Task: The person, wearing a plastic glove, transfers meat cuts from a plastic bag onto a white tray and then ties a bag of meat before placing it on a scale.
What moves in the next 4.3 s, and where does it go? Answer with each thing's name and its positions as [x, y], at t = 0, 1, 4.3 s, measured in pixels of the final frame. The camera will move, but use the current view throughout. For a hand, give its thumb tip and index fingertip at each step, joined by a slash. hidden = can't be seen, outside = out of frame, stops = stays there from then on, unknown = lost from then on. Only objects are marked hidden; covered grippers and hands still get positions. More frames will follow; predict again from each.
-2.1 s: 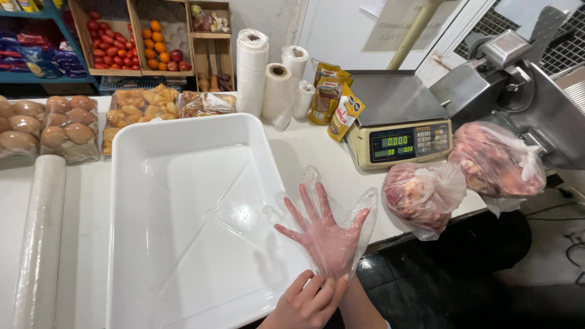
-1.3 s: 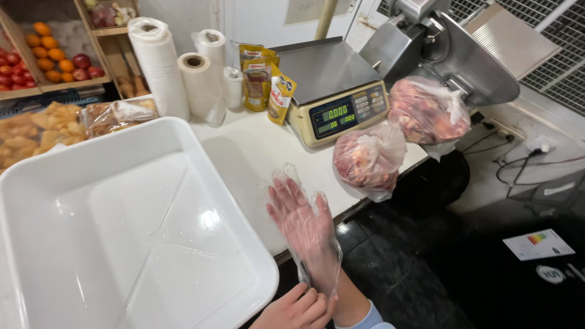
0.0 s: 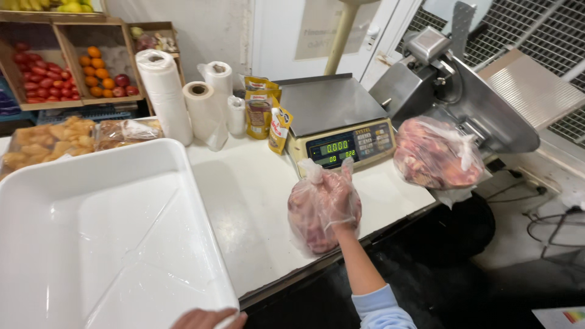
translucent bag of dark red meat cuts: [322, 212] [244, 215] [265, 224]
left hand: [224, 322]/[235, 304] [228, 205]/[235, 196] [240, 204]/[256, 191]
right hand: [324, 180]/[319, 176] [242, 213]/[244, 211] outside

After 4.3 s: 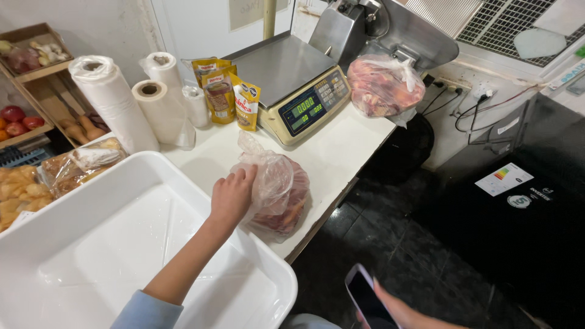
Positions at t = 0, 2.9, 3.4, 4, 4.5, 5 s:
left hand: [244, 189]/[254, 171] [251, 181]/[268, 156] [251, 178]/[270, 160] [254, 188]/[274, 171] [321, 216]/[335, 209] [343, 234]/[361, 225]

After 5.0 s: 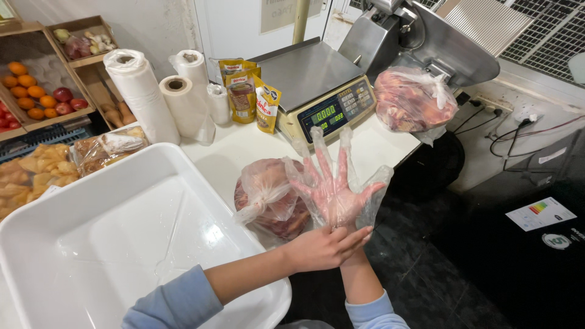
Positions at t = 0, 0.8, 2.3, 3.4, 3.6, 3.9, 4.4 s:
translucent bag of dark red meat cuts: [273, 198] [279, 194] [265, 200] [270, 202] [270, 200] [269, 205] [265, 212]
left hand: [347, 249]/[367, 243] [256, 208]/[271, 195] [258, 186]/[261, 182] [263, 193]/[264, 188] [263, 191]/[263, 190] [262, 188]/[265, 181] [263, 189]/[248, 174]
right hand: [382, 189]/[344, 151] [264, 218]/[272, 201] [265, 208]/[271, 215] [267, 211]/[278, 188] [267, 208]/[280, 177] [279, 211]/[282, 204] [259, 195]/[278, 169]

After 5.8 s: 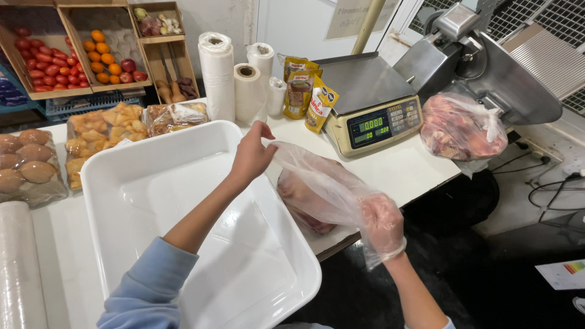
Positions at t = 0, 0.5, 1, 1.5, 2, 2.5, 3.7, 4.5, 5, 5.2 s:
translucent bag of dark red meat cuts: [315, 190] [317, 191] [319, 189] [322, 182] [323, 188] [324, 188] [317, 179] stops
left hand: [276, 153]/[271, 139] [291, 161]/[282, 159] [280, 184]/[276, 175] [286, 172]/[285, 146] [303, 175]/[291, 157] [303, 169]/[311, 156] [285, 198]/[289, 202] [135, 290]/[122, 271] [134, 298]/[103, 277] [135, 300]/[103, 278]
right hand: [355, 209]/[360, 205] [358, 191]/[348, 192] [355, 201]/[369, 183] [370, 162]/[356, 159] [388, 174]/[367, 175] [313, 217]/[315, 192] [312, 196]/[306, 169] [289, 177]/[291, 177] [299, 184]/[293, 180] [298, 188]/[298, 182]

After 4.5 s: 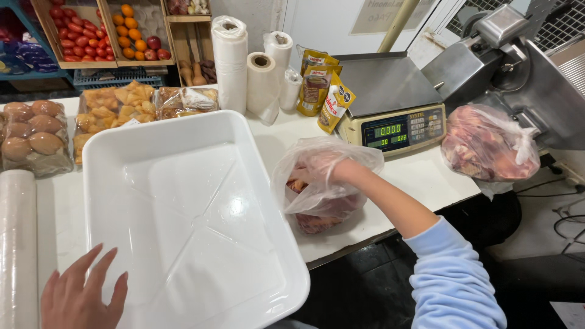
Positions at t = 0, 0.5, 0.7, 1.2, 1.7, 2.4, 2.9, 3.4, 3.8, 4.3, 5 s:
white plastic tray: [190, 222] [190, 222] [190, 222] [190, 222] [190, 222] [193, 227] [191, 231] [191, 235] [190, 234] [193, 234] [190, 231]
red meat cut with fat edge: hidden hidden hidden [325, 170] [336, 167] [363, 170] [220, 168] [151, 178] [157, 183] [152, 181] [147, 179]
left hand: [123, 276]/[112, 256] [123, 283]/[95, 259] [124, 285]/[95, 259] [126, 282]/[99, 256] [125, 284]/[100, 257] [114, 287]/[79, 258] [115, 305]/[83, 260] [118, 310]/[98, 262] [120, 312]/[103, 264] stops
right hand: [292, 181]/[296, 180] [303, 188]/[297, 183] [301, 192]/[303, 185] [323, 160]/[322, 159] [344, 150]/[347, 136] [380, 168]/[389, 141] [247, 128]/[251, 105] [183, 139]/[177, 146] [190, 148]/[193, 137] [132, 215]/[125, 190] [156, 180]/[183, 151]

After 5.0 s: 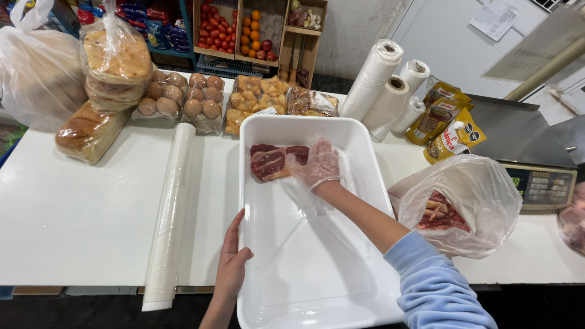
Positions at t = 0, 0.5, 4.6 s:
white plastic tray: [313, 217] [307, 224] [302, 200]
red meat cut with fat edge: [277, 162] [266, 168] [253, 220]
left hand: [249, 262]/[244, 218] [247, 281]/[246, 239] [254, 229]/[258, 214]
right hand: [289, 164]/[311, 146] [246, 193]/[254, 168] [417, 210]/[419, 206]

